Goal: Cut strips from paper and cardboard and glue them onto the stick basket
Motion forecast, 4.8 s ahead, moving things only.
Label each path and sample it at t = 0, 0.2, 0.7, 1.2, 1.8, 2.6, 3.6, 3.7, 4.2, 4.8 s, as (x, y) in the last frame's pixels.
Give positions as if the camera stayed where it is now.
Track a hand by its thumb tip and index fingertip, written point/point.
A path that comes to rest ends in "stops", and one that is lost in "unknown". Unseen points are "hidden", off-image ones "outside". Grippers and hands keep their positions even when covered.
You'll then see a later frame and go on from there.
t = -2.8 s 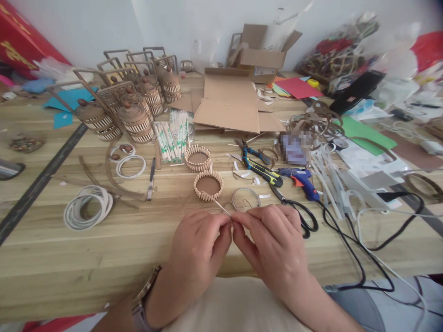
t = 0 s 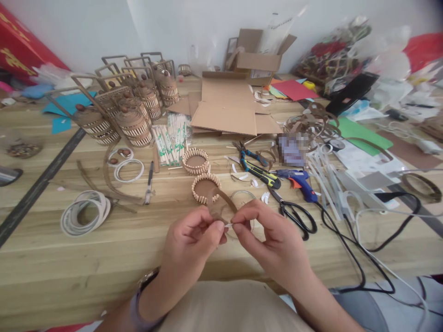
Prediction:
brown cardboard strip: (223, 196) (201, 201) (217, 205) (215, 203) (215, 203) (215, 201) (254, 191) (258, 199) (258, 207) (260, 241)
left hand: (220, 220)/(219, 236) (214, 213)/(219, 223) (221, 220)/(230, 226) (221, 221)/(231, 224) (221, 220)/(230, 224) (218, 213)/(227, 218) (244, 222)/(254, 209) (248, 226)/(255, 214) (251, 235)/(256, 222) (245, 233)/(248, 224)
right hand: (239, 220)/(237, 229) (236, 221)/(233, 226) (236, 216)/(232, 224) (235, 217)/(231, 223) (235, 216)/(231, 222) (253, 196)/(249, 202) (274, 196)/(268, 189) (267, 209)/(257, 200) (263, 224)/(255, 215) (256, 239)/(256, 241)

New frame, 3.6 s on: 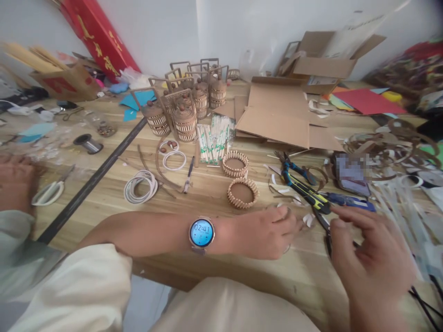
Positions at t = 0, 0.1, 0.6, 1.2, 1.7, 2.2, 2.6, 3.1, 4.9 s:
brown cardboard strip: (305, 208) (308, 218) (306, 227) (301, 264) (307, 277) (306, 281) (305, 293) (312, 289) (297, 272)
left hand: (288, 238)/(299, 228) (292, 244)/(300, 234) (294, 255)/(299, 242) (284, 250)/(287, 242) (290, 248)/(282, 241) (290, 246)/(284, 237) (294, 247)/(284, 238) (301, 254)/(288, 240) (290, 244)/(280, 241)
right hand: (331, 220)/(323, 211) (321, 232)/(310, 219) (313, 247)/(300, 235) (299, 260)/(294, 263) (294, 256)/(289, 265) (286, 255)/(286, 264) (286, 253)/(292, 268) (293, 248)/(295, 269) (293, 252)/(300, 264)

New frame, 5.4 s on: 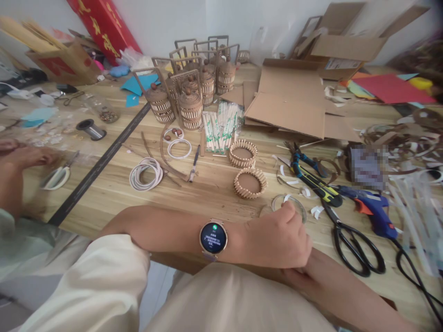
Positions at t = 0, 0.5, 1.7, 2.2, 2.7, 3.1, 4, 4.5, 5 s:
brown cardboard strip: hidden hidden (314, 206) (323, 218) (310, 226) (314, 224) (294, 229) (298, 247) (294, 263)
round stick basket: (250, 183) (250, 183) (278, 231) (277, 242) (275, 246) (277, 246) (279, 255) (268, 255) (271, 265)
left hand: (301, 234)/(290, 232) (287, 215)/(277, 219) (266, 228)/(256, 222) (262, 229)/(262, 228) (291, 248)/(278, 243) (286, 240)/(270, 238) (284, 262)/(269, 257) (279, 241)/(261, 255) (284, 245)/(253, 258)

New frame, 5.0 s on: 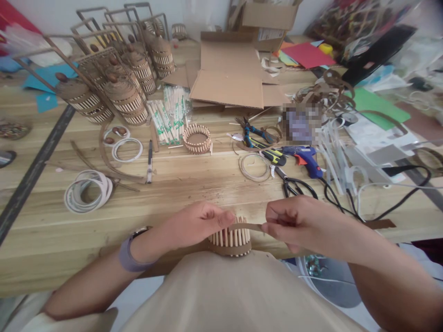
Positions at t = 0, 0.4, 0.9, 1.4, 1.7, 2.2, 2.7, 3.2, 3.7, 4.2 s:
brown cardboard strip: (249, 227) (249, 228) (246, 227) (233, 200) (230, 199) (233, 196) (231, 193) (227, 197) (229, 196) (232, 197)
round stick basket: (230, 237) (231, 236) (232, 234) (219, 192) (215, 187) (215, 185) (216, 185) (213, 188) (214, 187) (211, 189)
left hand: (237, 215)/(217, 237) (239, 231)/(230, 239) (234, 228)/(226, 241) (214, 205)/(215, 212) (211, 205)/(214, 201) (229, 201)/(222, 197) (229, 194)/(225, 200) (224, 201)/(220, 205) (227, 197)/(223, 202) (223, 201)/(218, 206)
right hand: (265, 228)/(284, 236) (264, 230)/(282, 239) (260, 222)/(280, 232) (244, 198)/(245, 201) (241, 197)/(240, 199) (242, 195)/(239, 197) (236, 187)/(236, 189) (234, 193)/(229, 195) (235, 196)/(230, 195) (242, 192)/(241, 194)

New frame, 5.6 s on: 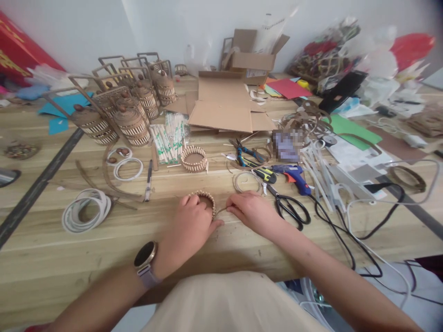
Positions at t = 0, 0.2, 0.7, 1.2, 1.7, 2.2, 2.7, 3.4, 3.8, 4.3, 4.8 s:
brown cardboard strip: (221, 211) (221, 208) (217, 203) (222, 213) (223, 217) (224, 214) (225, 209) (227, 204) (224, 205) (226, 210) (229, 210)
round stick basket: (201, 205) (201, 203) (202, 203) (209, 203) (210, 201) (210, 201) (210, 201) (210, 200) (210, 202) (214, 202) (215, 202)
left hand: (218, 220)/(208, 217) (216, 212)/(212, 219) (215, 212)/(211, 215) (213, 215)/(210, 220) (217, 215)/(213, 218) (222, 217)/(214, 217) (221, 215)/(215, 218) (221, 216)/(215, 218) (220, 220)/(211, 222) (223, 218)/(219, 218) (221, 216)/(218, 221)
right hand: (230, 206)/(229, 210) (228, 204)/(228, 207) (219, 199)/(219, 201) (225, 211)/(227, 214) (227, 216)/(228, 220) (228, 211)/(229, 215) (231, 209)/(225, 209) (234, 200)/(223, 192) (231, 200)/(219, 202) (231, 207)/(225, 209) (235, 210)/(228, 202)

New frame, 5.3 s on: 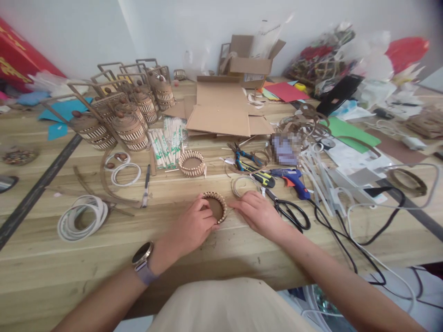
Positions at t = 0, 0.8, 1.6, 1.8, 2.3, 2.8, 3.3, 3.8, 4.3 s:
left hand: (218, 224)/(213, 230) (227, 220)/(222, 220) (213, 223)/(209, 226) (217, 223)/(213, 221) (219, 220)/(215, 225) (211, 222)/(211, 221) (211, 216)/(208, 221) (208, 217)/(206, 221) (198, 213)/(201, 214)
right hand: (237, 206)/(228, 206) (230, 207)/(223, 209) (231, 214)/(229, 208) (230, 211)/(231, 215) (225, 207)/(226, 209) (223, 215)/(221, 214) (219, 220)/(217, 212) (219, 214)/(217, 215) (221, 211)/(219, 215)

